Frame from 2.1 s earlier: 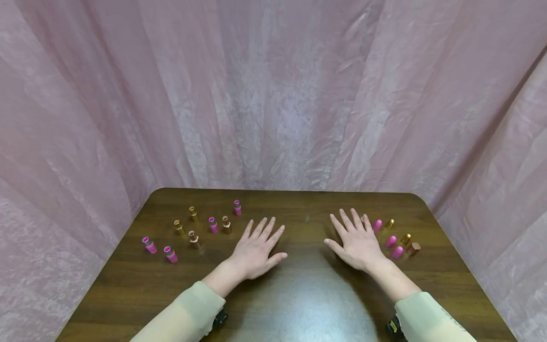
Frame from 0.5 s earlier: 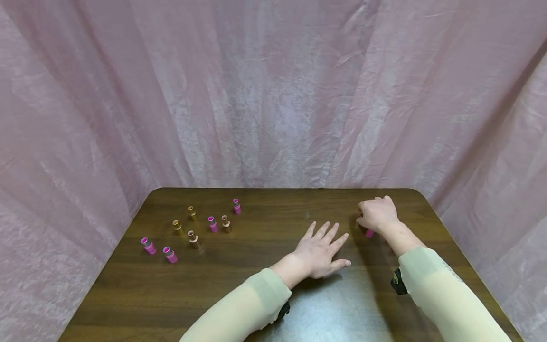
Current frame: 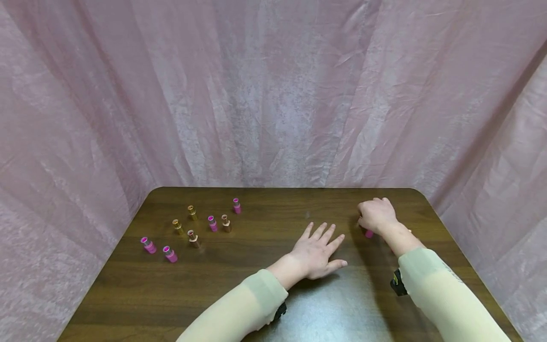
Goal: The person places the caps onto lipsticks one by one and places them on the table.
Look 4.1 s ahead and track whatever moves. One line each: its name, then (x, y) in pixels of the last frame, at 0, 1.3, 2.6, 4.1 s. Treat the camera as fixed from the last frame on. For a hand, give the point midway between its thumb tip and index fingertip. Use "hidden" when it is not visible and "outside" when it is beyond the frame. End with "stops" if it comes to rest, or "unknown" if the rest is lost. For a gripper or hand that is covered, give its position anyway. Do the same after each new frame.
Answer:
rose-gold square lipstick cap: hidden (331, 232) (319, 242) (319, 245)
rose-gold lipstick tube: (193, 238) (193, 238) (193, 238) (237, 252)
left hand: (342, 248) (269, 239) (193, 241) (238, 258)
right hand: (358, 220) (329, 232) (317, 243) (317, 246)

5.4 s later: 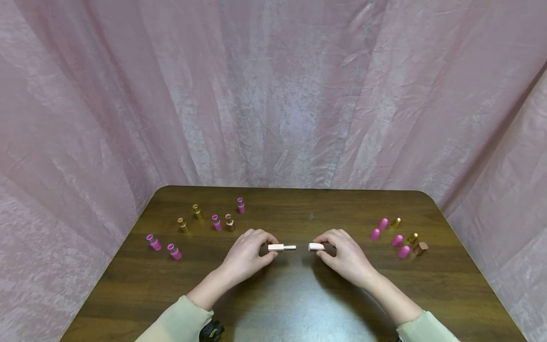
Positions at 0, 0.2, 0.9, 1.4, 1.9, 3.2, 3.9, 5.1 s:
rose-gold square lipstick cap: (316, 247) (312, 247) (303, 249) (302, 251) (300, 248) (325, 209) (330, 207) (331, 207)
rose-gold lipstick tube: (279, 247) (283, 248) (287, 249) (287, 251) (290, 252) (320, 214) (327, 215) (329, 215)
left hand: (275, 249) (279, 249) (286, 250) (285, 252) (291, 253) (320, 214) (326, 213) (324, 203)
right hand: (313, 248) (308, 248) (298, 251) (298, 251) (296, 246) (332, 255) (334, 257) (364, 237)

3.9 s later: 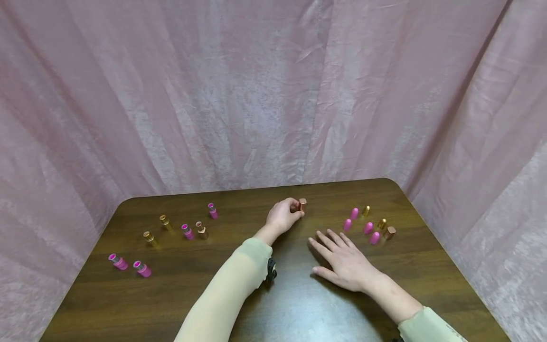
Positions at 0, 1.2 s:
right hand: (309, 253) (335, 230)

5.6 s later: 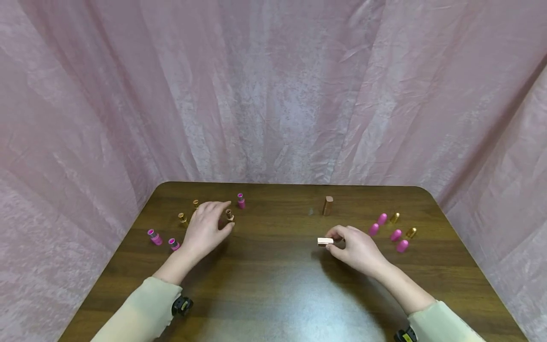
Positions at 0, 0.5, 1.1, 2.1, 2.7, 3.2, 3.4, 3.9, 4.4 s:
rose-gold square lipstick cap: (326, 241) (324, 249) (327, 249) (329, 249) (326, 242) (324, 243) (322, 244) (311, 247) (302, 249)
rose-gold lipstick tube: (230, 217) (230, 217) (251, 231) (266, 244) (272, 240) (275, 244) (277, 245) (283, 246) (287, 249)
left hand: (231, 213) (231, 218) (248, 232) (265, 248) (266, 244) (270, 246) (273, 246) (279, 248) (285, 251)
right hand: (324, 243) (322, 250) (325, 250) (327, 250) (324, 244) (322, 244) (320, 245) (308, 249) (301, 251)

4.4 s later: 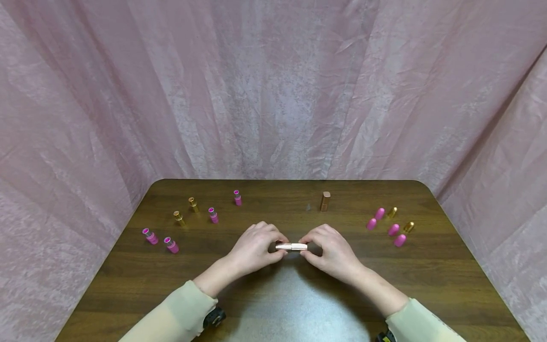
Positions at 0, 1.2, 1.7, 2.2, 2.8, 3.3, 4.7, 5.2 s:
rose-gold square lipstick cap: (299, 247) (300, 238) (306, 206) (311, 197) stops
rose-gold lipstick tube: (284, 247) (288, 239) (301, 212) (309, 205) stops
left hand: (283, 249) (291, 241) (301, 213) (307, 203) (304, 197) (297, 210) (364, 285) (347, 274)
right hand: (298, 248) (304, 240) (323, 242) (326, 246) (329, 245) (351, 237) (394, 241) (384, 243)

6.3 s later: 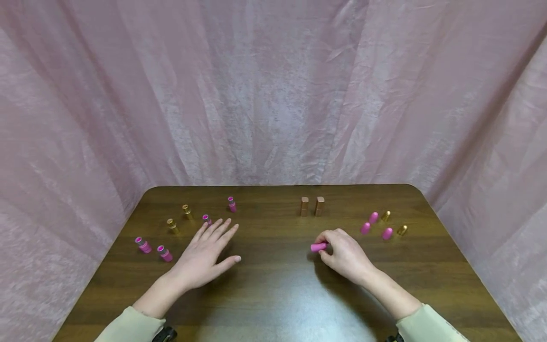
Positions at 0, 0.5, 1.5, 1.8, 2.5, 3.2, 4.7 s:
pink rounded lipstick cap: (319, 247) (314, 248) (317, 249) (322, 248) (320, 247) (305, 249) (294, 252)
pink lipstick tube: (165, 254) (165, 254) (185, 252) (211, 249) (251, 246) (271, 247) (279, 252)
left hand: (236, 239) (159, 245) (182, 254) (210, 251) (249, 248) (268, 248) (280, 253)
right hand: (316, 248) (309, 246) (312, 249) (317, 248) (314, 248) (300, 249) (289, 253)

